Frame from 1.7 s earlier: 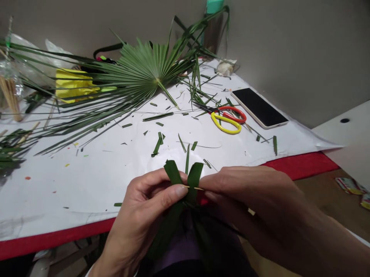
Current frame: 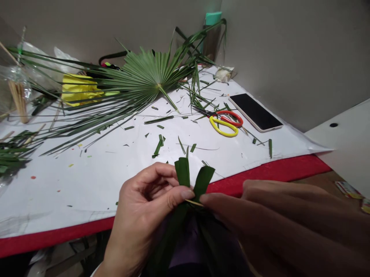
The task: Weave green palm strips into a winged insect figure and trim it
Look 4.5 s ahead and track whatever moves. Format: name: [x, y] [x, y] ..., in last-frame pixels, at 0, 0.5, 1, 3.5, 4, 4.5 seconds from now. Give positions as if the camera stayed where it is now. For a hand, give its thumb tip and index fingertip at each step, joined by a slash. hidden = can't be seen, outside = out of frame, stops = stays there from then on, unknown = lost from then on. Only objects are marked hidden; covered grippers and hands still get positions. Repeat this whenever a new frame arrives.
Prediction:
woven palm leaf insect figure: [191, 204] [192, 204] [196, 210] [200, 199] [198, 202] [196, 201]
wooden toothpick: [197, 203] [193, 169] [189, 137] [208, 190] [207, 190] [205, 190]
left hand: [199, 188]/[184, 182] [203, 189]/[191, 189] [205, 189]/[197, 189] [203, 184]/[191, 185] stops
right hand: [250, 229]/[213, 209] [246, 217]/[216, 173] [199, 173]/[200, 197] unknown

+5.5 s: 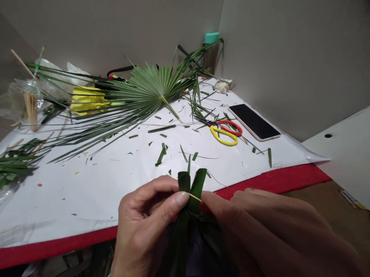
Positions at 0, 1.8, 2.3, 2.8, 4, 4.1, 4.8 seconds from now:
woven palm leaf insect figure: [187, 208] [147, 206] [139, 199] [139, 195] [167, 198] [170, 197] [176, 198]
wooden toothpick: hidden hidden hidden [152, 186] [175, 188] [177, 187] [184, 187]
left hand: [191, 190]/[186, 195] [139, 192]/[149, 193] [129, 188]/[141, 190] [136, 182]/[134, 183] [169, 185]/[163, 186] [169, 184]/[166, 185] [175, 186]/[172, 184]

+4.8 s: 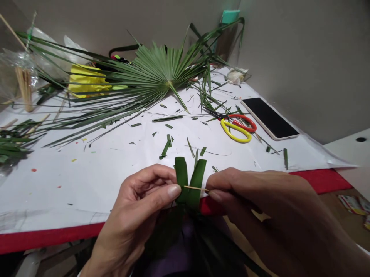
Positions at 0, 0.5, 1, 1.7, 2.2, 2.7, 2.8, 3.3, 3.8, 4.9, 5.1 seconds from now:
woven palm leaf insect figure: [187, 200] [189, 202] [192, 199] [190, 198] [190, 201] [190, 200] [190, 200] [188, 195] [169, 192] hidden hidden
wooden toothpick: [196, 188] [198, 190] [199, 188] [198, 188] [197, 190] [194, 190] [194, 190] [186, 185] [167, 182] hidden hidden
left hand: [185, 185]/[181, 183] [192, 188]/[185, 190] [194, 184]/[187, 185] [194, 186]/[186, 187] [194, 187]/[187, 187] [194, 183]/[187, 184] [194, 184]/[187, 183] [194, 182]/[183, 181] [175, 180]/[166, 180] unknown
right hand: [202, 192]/[212, 203] [222, 198]/[227, 216] [216, 198]/[229, 219] [215, 194]/[202, 194] [217, 197]/[210, 214] [213, 200]/[206, 201] [214, 200]/[206, 200] [192, 193]/[196, 195] [190, 182]/[179, 192] [224, 81]/[224, 78] [227, 72]/[228, 67]

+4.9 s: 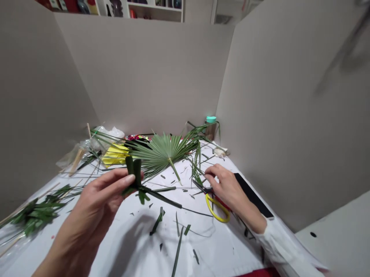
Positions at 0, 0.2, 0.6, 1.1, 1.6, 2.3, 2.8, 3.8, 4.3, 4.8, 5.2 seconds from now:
woven palm leaf insect figure: [136, 182] [144, 166] [158, 139] [155, 128] [153, 128] [148, 125] [138, 123] [135, 147] [133, 132] [116, 125] [105, 120]
thin palm fiber strip: hidden hidden hidden hidden hidden hidden [215, 124] [181, 153] [185, 154] [187, 144] [223, 137]
right hand: [201, 177]/[203, 172] [205, 167]/[207, 162] [206, 163]/[208, 158] [208, 166]/[210, 160] [208, 167]/[210, 162] [207, 153]/[209, 149] [209, 121]/[210, 120] [184, 160]/[181, 165] [195, 160]/[189, 162] [223, 157]/[219, 157] [248, 137]/[239, 139]

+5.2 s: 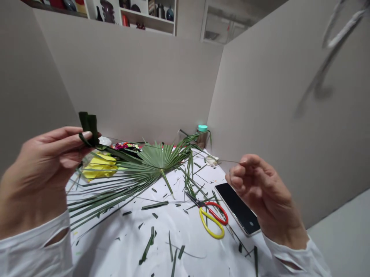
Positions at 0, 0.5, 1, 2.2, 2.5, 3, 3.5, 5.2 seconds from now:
woven palm leaf insect figure: [91, 139] [69, 152] [98, 254] [131, 244] [133, 243] [130, 244] [142, 238] [144, 240]
thin palm fiber strip: [223, 161] outside outside [134, 260] [138, 264] [133, 271] [149, 275] [146, 243]
left hand: [98, 130]/[91, 129] [81, 144]/[73, 140] [100, 228]/[101, 202] [139, 231]/[140, 235] [138, 234]/[137, 240] [136, 225]/[135, 233] [148, 219]/[142, 220] [149, 221]/[148, 230]
right hand: [248, 165]/[239, 164] outside [130, 268]/[144, 262] [136, 246]/[142, 261] [141, 242]/[147, 258] [159, 230]/[156, 237] [228, 218]/[231, 214] unknown

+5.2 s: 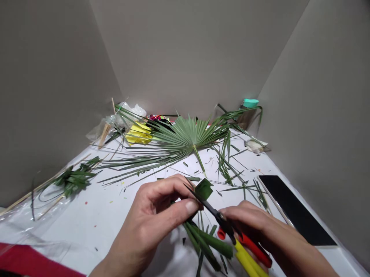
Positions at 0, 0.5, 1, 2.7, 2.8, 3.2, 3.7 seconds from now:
woven palm leaf insect figure: [195, 219] [201, 216] [201, 215] [204, 229] [201, 231] [176, 268] hidden
red and yellow scissors: hidden hidden [230, 237] [270, 218] [291, 197] [266, 201] [261, 199]
thin palm fiber strip: [199, 223] [205, 224] [207, 224] [209, 253] [207, 258] hidden hidden
left hand: [201, 197]/[200, 208] [208, 201]/[209, 206] [209, 200]/[214, 195] [212, 205]/[211, 215] [207, 207]/[209, 218] [189, 234]/[191, 261] unknown

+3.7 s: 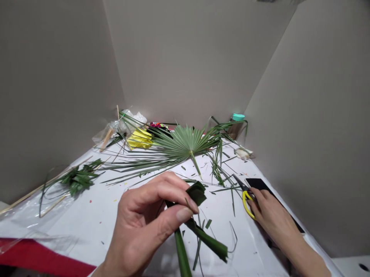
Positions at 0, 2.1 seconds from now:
woven palm leaf insect figure: [188, 215] [179, 158]
red and yellow scissors: [248, 198] [270, 223]
left hand: [194, 203]/[196, 213] [185, 147]/[199, 137]

